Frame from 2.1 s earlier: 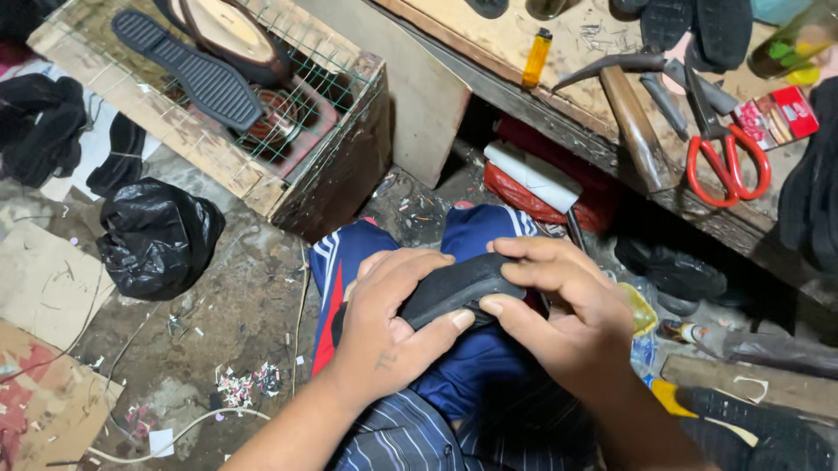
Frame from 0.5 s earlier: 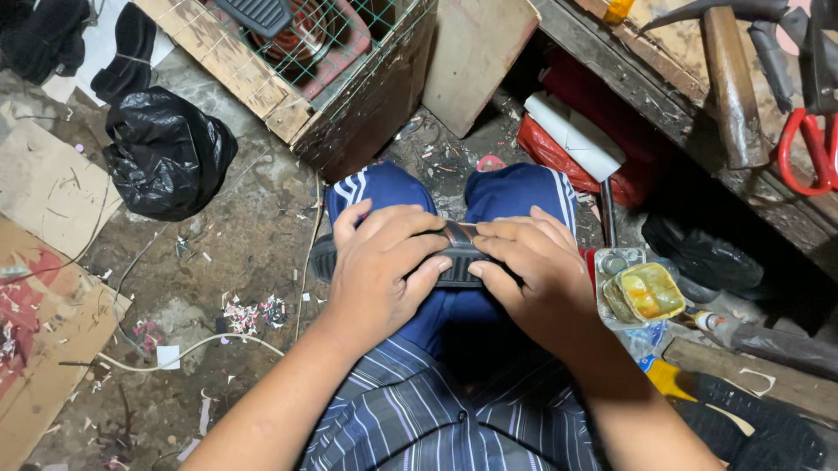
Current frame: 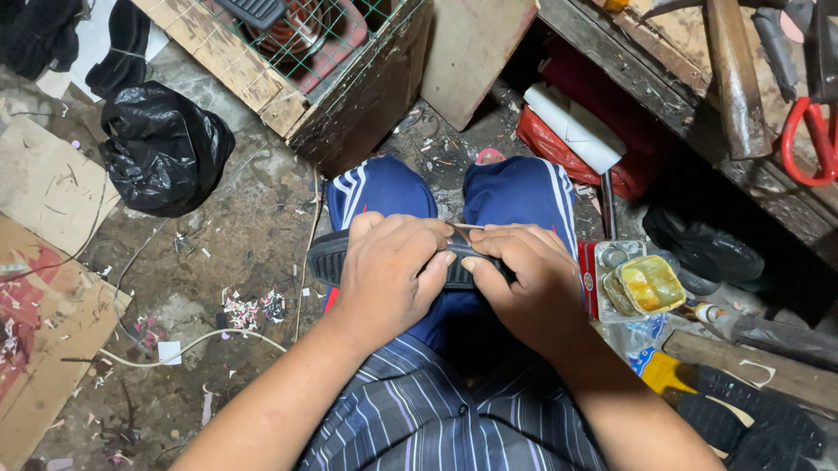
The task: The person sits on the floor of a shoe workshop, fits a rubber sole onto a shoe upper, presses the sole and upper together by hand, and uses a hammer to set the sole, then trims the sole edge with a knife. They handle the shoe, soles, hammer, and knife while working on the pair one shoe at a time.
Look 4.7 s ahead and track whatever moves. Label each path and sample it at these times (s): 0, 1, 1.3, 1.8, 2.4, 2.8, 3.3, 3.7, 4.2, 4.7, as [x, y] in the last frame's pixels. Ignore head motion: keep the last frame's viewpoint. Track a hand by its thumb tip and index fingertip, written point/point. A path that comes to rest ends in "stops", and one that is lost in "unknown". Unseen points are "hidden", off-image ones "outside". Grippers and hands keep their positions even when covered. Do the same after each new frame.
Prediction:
left hand: [449, 259]/[443, 247] [461, 289]/[466, 248] [470, 284]/[465, 246] [466, 275]/[455, 258] [464, 277]/[452, 256] [466, 281]/[455, 259] [482, 293]/[464, 242] [479, 299]/[462, 251] [450, 314]/[449, 231] [410, 275]/[406, 246]
right hand: [470, 263]/[478, 247] [502, 293]/[516, 259] [494, 287]/[505, 262] [489, 286]/[505, 262] [504, 290]/[521, 265] [503, 286]/[524, 267] [497, 293]/[518, 266] [499, 295]/[502, 253] [497, 299]/[509, 265] [445, 279]/[449, 247]

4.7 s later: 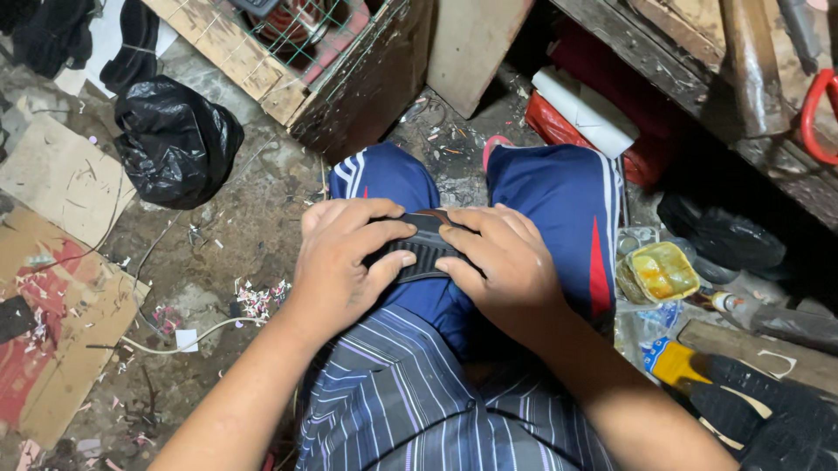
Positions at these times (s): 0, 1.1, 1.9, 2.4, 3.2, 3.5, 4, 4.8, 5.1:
black shoe with brown trim and ribbed sole: [429, 245] [423, 237] [427, 240] [423, 240] [415, 244] [417, 245] [425, 248] [498, 221] [500, 238]
left hand: [410, 262]/[406, 232] [412, 250]/[386, 219] [413, 248]/[395, 237] [411, 249]/[395, 237] [394, 256]/[382, 237] [392, 259]/[377, 236] [374, 261]/[355, 217] [520, 249]/[506, 165] [506, 265]/[498, 187]
right hand: [446, 265]/[449, 233] [446, 250]/[456, 222] [440, 248]/[453, 234] [437, 248]/[450, 231] [420, 257]/[427, 232] [418, 261]/[427, 228] [433, 254]/[431, 220] [528, 231]/[537, 192] [519, 249]/[540, 219]

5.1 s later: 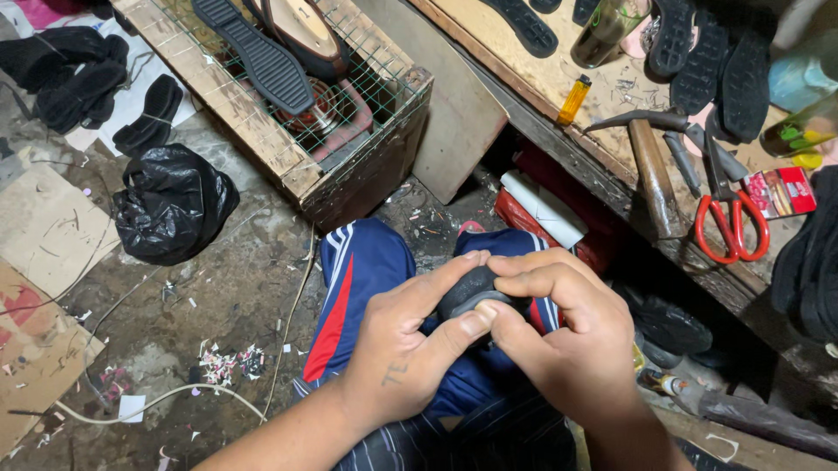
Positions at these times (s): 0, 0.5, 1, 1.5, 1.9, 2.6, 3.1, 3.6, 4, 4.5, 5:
black shoe with brown trim and ribbed sole: [474, 298] [431, 300] [422, 311] [411, 316] [411, 314] [405, 313] [403, 315] [400, 315] [493, 247] [453, 297] [443, 299]
left hand: [479, 320]/[473, 258] [437, 315]/[423, 258] [408, 317]/[413, 281] [404, 323]/[403, 286] [386, 318]/[385, 289] [383, 322]/[377, 296] [389, 332]/[370, 302] [385, 330]/[370, 301] [472, 384]/[403, 253] [381, 363]/[382, 282] [373, 305]/[372, 265]
right hand: [488, 308]/[504, 284] [451, 316]/[457, 291] [435, 329]/[442, 297] [420, 323]/[434, 305] [410, 329]/[426, 293] [411, 331]/[420, 296] [409, 330]/[425, 297] [407, 334]/[410, 295] [559, 230]/[519, 204] [533, 307]/[547, 246] [519, 300]/[530, 270]

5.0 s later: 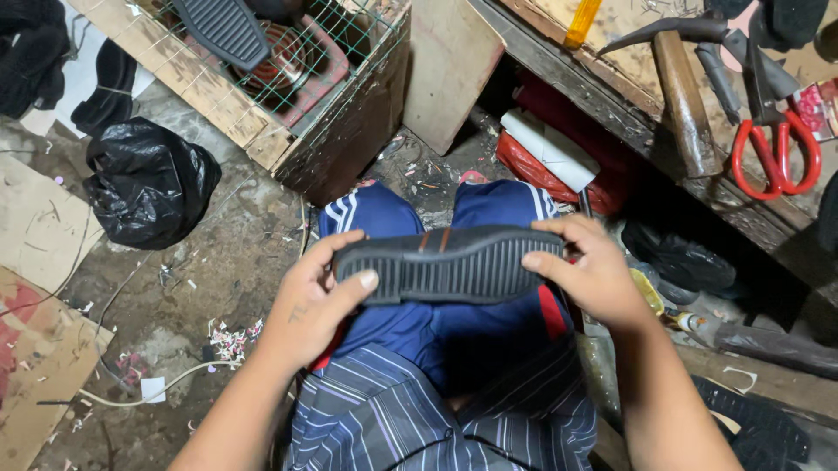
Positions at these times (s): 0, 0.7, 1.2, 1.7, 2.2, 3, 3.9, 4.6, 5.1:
black shoe with brown trim and ribbed sole: [448, 266] [449, 269] [458, 228] [431, 286] [424, 293] [418, 290] [420, 293] [427, 295] [430, 290]
cobbler's hammer with wooden handle: [680, 88] [685, 84] [640, 223] [523, 281] [507, 272] [509, 294] [501, 283] [516, 267] [521, 229]
left hand: [372, 280]/[367, 235] [392, 307]/[368, 256] [388, 197]/[387, 186] [416, 170]/[386, 218] [412, 167]/[389, 215] [380, 184]/[378, 222] [387, 179]/[387, 218] [402, 251]/[412, 207] [421, 245]/[433, 225]
right hand: [530, 259]/[541, 225] [687, 153]/[725, 121] [654, 199]/[633, 200] [498, 266]/[510, 294] [462, 268]/[474, 269] [478, 272]/[476, 288] [467, 242]/[493, 282] [491, 251]/[501, 270] [479, 228]/[483, 234]

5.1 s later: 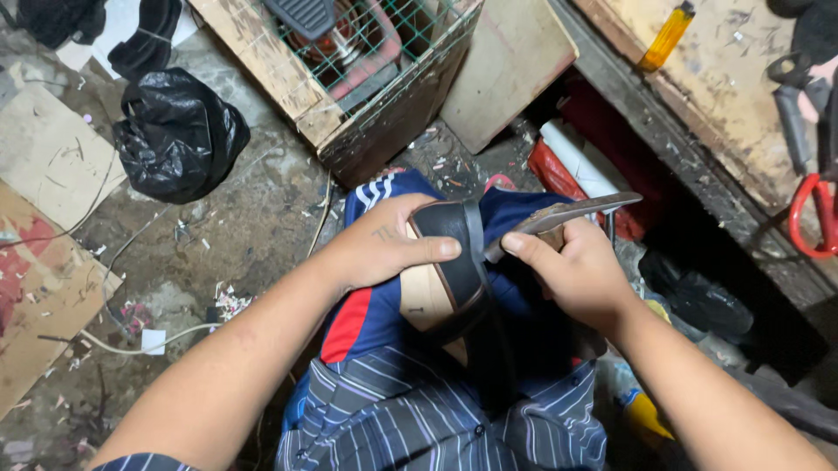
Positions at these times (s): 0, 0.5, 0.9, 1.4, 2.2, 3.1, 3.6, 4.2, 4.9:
black shoe with brown trim and ribbed sole: [456, 298] [460, 297] [456, 255] [453, 300] [401, 335] [400, 195] [403, 186] [423, 199] [452, 201]
cobbler's hammer with wooden handle: [563, 255] [567, 235] [629, 286] [595, 328] [559, 359] [512, 299] [514, 281] [511, 257] [556, 275]
left hand: [455, 253]/[467, 233] [466, 255]/[461, 242] [476, 316]/[450, 219] [466, 345]/[442, 270] [431, 377]/[370, 294] [411, 237]/[366, 199] [408, 222]/[374, 187] [427, 247]/[377, 187] [418, 198]/[461, 205]
right hand: [513, 242]/[515, 249] [518, 212]/[525, 234] [584, 284]/[598, 281] [514, 330]/[565, 332] [484, 370]/[526, 359] [465, 292]/[485, 305] [480, 268]/[496, 278] [471, 244]/[490, 254] [523, 265]/[530, 275]

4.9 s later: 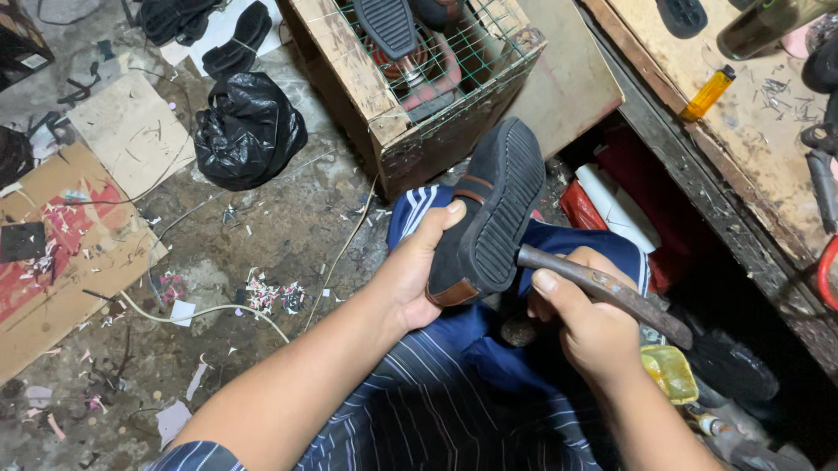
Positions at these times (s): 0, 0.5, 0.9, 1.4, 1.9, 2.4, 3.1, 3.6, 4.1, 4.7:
black shoe with brown trim and ribbed sole: [487, 212] [481, 215] [442, 287] [445, 295] [440, 297] [441, 301] [450, 300] [459, 291] [505, 247] [487, 302]
cobbler's hammer with wooden handle: [576, 293] [561, 332] [556, 335] [531, 303] [545, 306] [537, 296] [551, 266] [582, 212] [607, 289] [613, 358]
left hand: [457, 204]/[495, 217] [466, 266]/[447, 199] [430, 198]/[459, 207] [434, 208]/[469, 213] [439, 198]/[460, 213] [447, 199]/[447, 213] [480, 287]/[476, 233] [498, 275]/[491, 233] [518, 307]/[506, 183] [494, 328]/[474, 226]
right hand: [546, 278]/[551, 290] [503, 346]/[533, 305] [530, 319]/[528, 336] [476, 304]/[493, 308] [500, 286]/[507, 295] [504, 268]/[513, 277] [529, 233]/[535, 247] [541, 186]/[548, 212] [630, 255]/[600, 269] [573, 356]/[586, 358]

